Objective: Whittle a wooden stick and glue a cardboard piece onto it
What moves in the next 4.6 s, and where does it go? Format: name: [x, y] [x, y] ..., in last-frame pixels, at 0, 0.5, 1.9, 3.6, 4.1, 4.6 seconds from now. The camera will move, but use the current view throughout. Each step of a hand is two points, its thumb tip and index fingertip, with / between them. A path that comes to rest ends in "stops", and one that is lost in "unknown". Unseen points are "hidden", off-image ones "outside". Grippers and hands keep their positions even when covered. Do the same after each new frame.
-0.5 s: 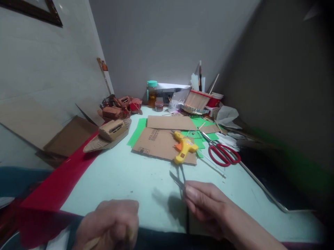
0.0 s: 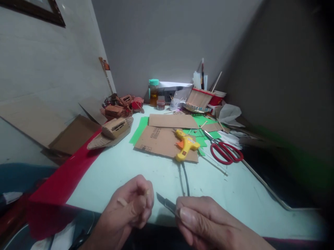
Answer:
metal utility knife: hidden hidden hidden [170, 225] [171, 228] [200, 180]
thin wooden stick: [124, 203] [131, 205] [132, 197] hidden hidden [85, 232]
left hand: [151, 193]/[148, 207] [158, 191]/[155, 215] [153, 180]/[155, 205] unknown

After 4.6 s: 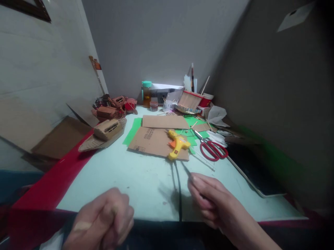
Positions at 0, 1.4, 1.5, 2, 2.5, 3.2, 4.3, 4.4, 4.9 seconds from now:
metal utility knife: [190, 176] [170, 198] [171, 197] [170, 199] [186, 180] [167, 179] [164, 183] [164, 181] [161, 176]
thin wooden stick: [83, 226] [134, 198] [133, 198] [134, 202] [128, 194] [141, 170] [145, 175] [147, 175] [147, 179]
left hand: [130, 195]/[128, 224] [160, 179]/[156, 203] [160, 179]/[156, 204] [158, 183]/[157, 204] [148, 172]/[148, 189] [154, 169]/[149, 177] [152, 172]/[152, 185] [154, 173]/[152, 189] [154, 178]/[155, 181]
right hand: [184, 182]/[199, 210] [173, 196]/[189, 230] [173, 195]/[189, 230] [173, 199]/[186, 235] [185, 182]/[199, 211] [163, 188]/[151, 187] [171, 188]/[168, 196] [172, 189]/[168, 195] [179, 189]/[167, 171]

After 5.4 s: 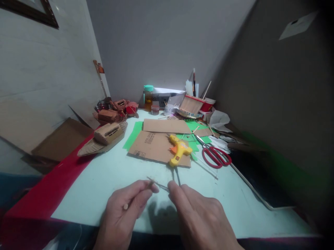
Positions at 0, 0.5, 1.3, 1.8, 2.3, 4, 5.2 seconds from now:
metal utility knife: [163, 187] [161, 190] [169, 185] [165, 198] [171, 184] [161, 185] [159, 196]
thin wooden stick: [146, 188] [144, 190] [133, 183] [143, 190] [145, 193] [139, 198] hidden
left hand: [153, 189]/[155, 191] [145, 190]/[155, 192] [141, 181]/[142, 199] [147, 186]/[146, 206] [150, 189]/[153, 209] [150, 188]/[151, 212] unknown
right hand: [183, 201]/[169, 182] [179, 205]/[167, 186] [185, 202]/[172, 185] [187, 208]/[174, 191] [181, 199]/[174, 190] [183, 200]/[169, 201] [181, 202]/[168, 191]

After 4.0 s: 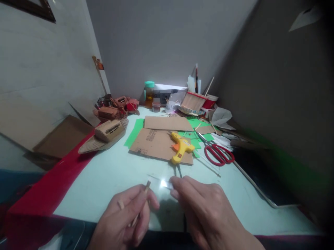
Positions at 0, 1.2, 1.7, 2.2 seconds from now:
metal utility knife: [165, 183] [164, 194] [162, 193] [166, 181]
thin wooden stick: [143, 196] hidden [152, 201] hidden
right hand: [188, 199]/[173, 200] [186, 201]/[173, 189] [183, 208]/[166, 193] [188, 194]/[174, 190]

